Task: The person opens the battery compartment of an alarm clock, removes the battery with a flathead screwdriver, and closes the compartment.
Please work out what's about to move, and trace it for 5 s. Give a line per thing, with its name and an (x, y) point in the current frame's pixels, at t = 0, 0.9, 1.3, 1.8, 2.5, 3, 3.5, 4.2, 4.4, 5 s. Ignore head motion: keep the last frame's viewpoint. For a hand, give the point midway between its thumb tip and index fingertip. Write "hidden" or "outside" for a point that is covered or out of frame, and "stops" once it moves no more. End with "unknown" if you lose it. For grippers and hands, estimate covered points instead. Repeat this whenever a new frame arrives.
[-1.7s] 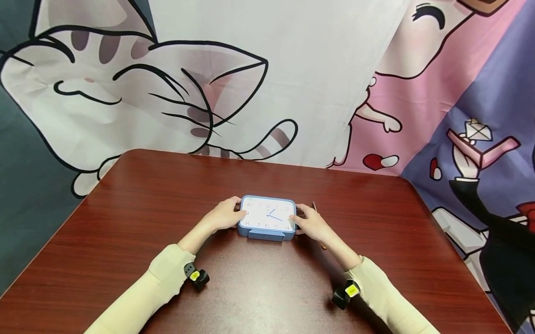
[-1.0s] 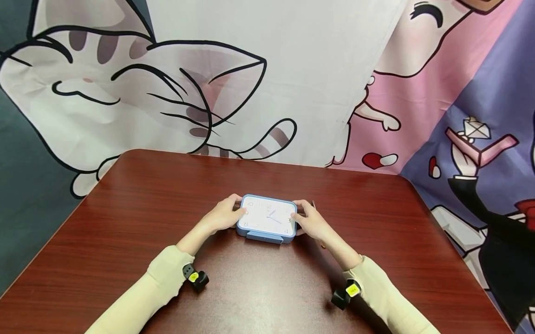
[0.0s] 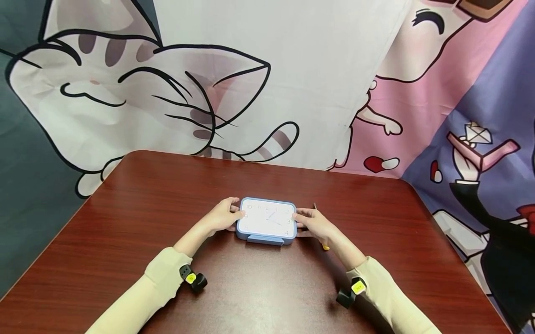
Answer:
blue alarm clock: (267, 220) (265, 219) (266, 219) (267, 218) (268, 216) (270, 214) (271, 213) stops

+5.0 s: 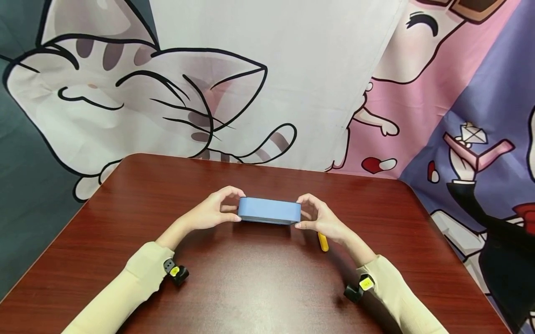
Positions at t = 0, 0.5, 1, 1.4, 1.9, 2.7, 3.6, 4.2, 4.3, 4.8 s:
blue alarm clock: (269, 211) (269, 213) (268, 217) (267, 219) (268, 222) (267, 224) stops
left hand: (241, 209) (240, 214) (239, 221) (238, 225) (237, 231) (236, 233) (234, 232) (236, 240) (237, 241) (243, 238)
right hand: (296, 218) (294, 218) (294, 223) (294, 226) (296, 232) (296, 236) (295, 234) (294, 237) (293, 237) (292, 244)

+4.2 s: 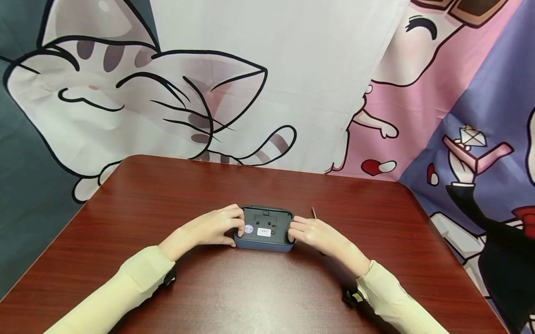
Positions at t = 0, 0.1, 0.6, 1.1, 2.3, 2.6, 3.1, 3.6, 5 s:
left hand: (236, 242) (236, 243) (242, 240) (242, 220) (240, 214) stops
right hand: (293, 239) (293, 239) (292, 245) (288, 237) (291, 214) (291, 217) (290, 216) (290, 216) (275, 211)

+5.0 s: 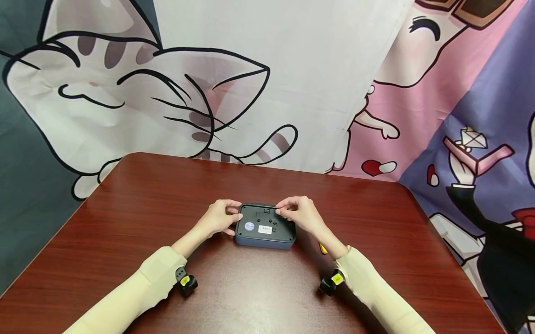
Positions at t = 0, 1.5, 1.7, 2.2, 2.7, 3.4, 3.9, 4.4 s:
right hand: (276, 211) (265, 212) stops

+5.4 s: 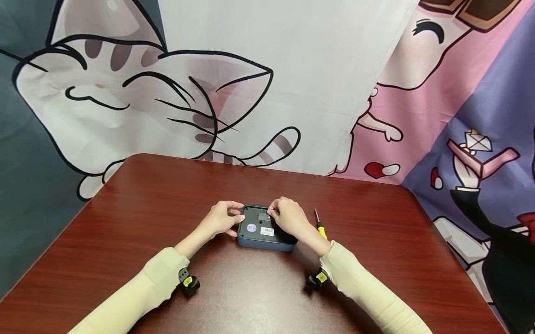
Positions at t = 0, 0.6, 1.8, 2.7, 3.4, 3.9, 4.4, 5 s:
black battery cover: (267, 217) (267, 217) (267, 216) (270, 214) (278, 215) (286, 217) (296, 219) (303, 225)
right hand: (268, 214) (267, 213) (267, 212) (271, 210) (280, 211) (289, 214) (299, 215) (308, 223)

